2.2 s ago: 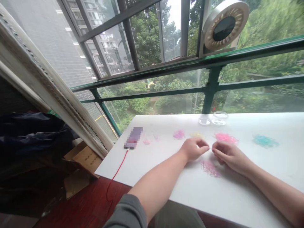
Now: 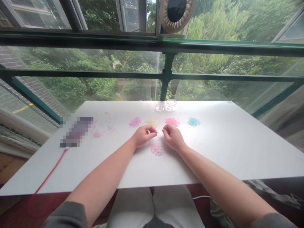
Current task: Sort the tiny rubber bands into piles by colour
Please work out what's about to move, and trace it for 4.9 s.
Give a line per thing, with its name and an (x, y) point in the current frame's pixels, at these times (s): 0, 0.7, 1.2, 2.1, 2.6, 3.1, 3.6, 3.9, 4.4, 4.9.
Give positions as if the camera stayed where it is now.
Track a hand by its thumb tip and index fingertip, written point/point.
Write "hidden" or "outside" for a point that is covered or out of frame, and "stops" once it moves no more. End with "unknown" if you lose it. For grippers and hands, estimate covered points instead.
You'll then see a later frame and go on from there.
tiny pink rubber band: (160, 132) (160, 132) (159, 136) (160, 136) (160, 134) (161, 133) (177, 120) (175, 121) hidden hidden
right hand: (164, 131)/(164, 133) (162, 132)/(162, 133) (161, 136)/(160, 137) (163, 137)/(163, 138) (164, 136)/(164, 137) (165, 134)/(165, 136) (180, 120)/(178, 121) (178, 121)/(175, 122) (178, 128)/(174, 128) (166, 146)/(163, 147)

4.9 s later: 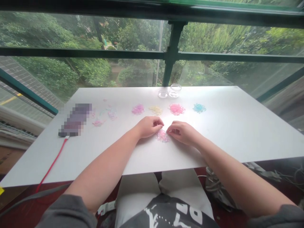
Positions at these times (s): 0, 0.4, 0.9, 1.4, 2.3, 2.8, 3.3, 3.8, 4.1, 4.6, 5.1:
tiny pink rubber band: hidden (169, 129) (167, 124) (168, 122) (165, 115) (166, 115) (165, 122) stops
left hand: (162, 127)/(163, 127) (161, 126)/(163, 126) (166, 129)/(167, 126) (164, 130)/(165, 128) (163, 128)/(164, 127) (165, 118)/(164, 117) (164, 123)/(163, 125) (165, 125)/(161, 127) (164, 126)/(161, 127) (164, 123)/(163, 123) (163, 122)/(163, 124)
right hand: (171, 134)/(168, 134) (174, 129)/(171, 131) (172, 124)/(170, 126) (175, 123)/(173, 125) (168, 115)/(169, 118) (167, 116)/(169, 119) (166, 119)/(168, 122) (167, 123)/(168, 123) stops

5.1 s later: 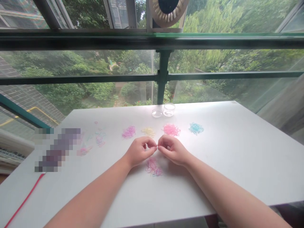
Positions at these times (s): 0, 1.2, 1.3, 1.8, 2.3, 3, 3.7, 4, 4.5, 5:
tiny pink rubber band: (157, 148) (159, 145) (159, 145) (161, 143) (159, 143) (158, 145) (161, 142) (158, 147) stops
right hand: (160, 149)/(161, 150) (162, 145)/(163, 148) (162, 145)/(163, 147) (166, 138)/(166, 141) (163, 141)/(163, 143) (163, 144)/(163, 146) (168, 137)/(168, 140) (163, 145)/(163, 147) (162, 149)/(163, 150) (163, 150)/(163, 151)

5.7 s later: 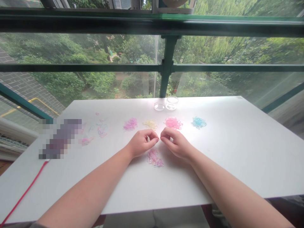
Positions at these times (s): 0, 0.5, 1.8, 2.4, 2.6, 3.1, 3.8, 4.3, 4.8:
tiny pink rubber band: (160, 139) (162, 137) (177, 120) hidden hidden hidden hidden hidden hidden
left hand: (158, 140)/(157, 142) (158, 142)/(157, 143) (157, 142)/(157, 143) (157, 142)/(157, 143) (155, 141)/(156, 142) (146, 151)/(154, 149) (151, 152)/(156, 153) (157, 148)/(157, 145) (156, 145)/(155, 146)
right hand: (164, 140)/(164, 142) (169, 135)/(168, 137) (180, 119)/(177, 120) (182, 123)/(177, 120) (181, 123)/(178, 122) (167, 157)/(163, 156) (170, 153)/(167, 154) (166, 146)/(165, 148) (163, 147)/(163, 148)

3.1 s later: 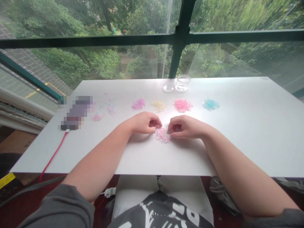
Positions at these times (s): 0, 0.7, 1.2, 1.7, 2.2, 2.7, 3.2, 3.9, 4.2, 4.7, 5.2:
tiny pink rubber band: hidden hidden (167, 125) (165, 124) (165, 124) (166, 124) (166, 123) (166, 124) (166, 123) (165, 120) (171, 115)
left hand: (153, 129)/(161, 128) (158, 130)/(162, 131) (164, 126)/(164, 125) (163, 124)/(162, 125) (163, 124)/(162, 125) (163, 124)/(163, 125) (163, 124)/(163, 124) (162, 124)/(163, 125) (162, 123)/(162, 124) (162, 121)/(162, 123) (163, 120)/(163, 122)
right hand: (173, 136)/(170, 135) (177, 132)/(174, 133) (173, 126)/(172, 127) (170, 126)/(170, 127) (170, 126)/(170, 127) (170, 125)/(170, 127) (171, 126)/(171, 127) (171, 126)/(171, 127) (171, 124)/(171, 125) (171, 121)/(170, 123) (177, 112)/(178, 114)

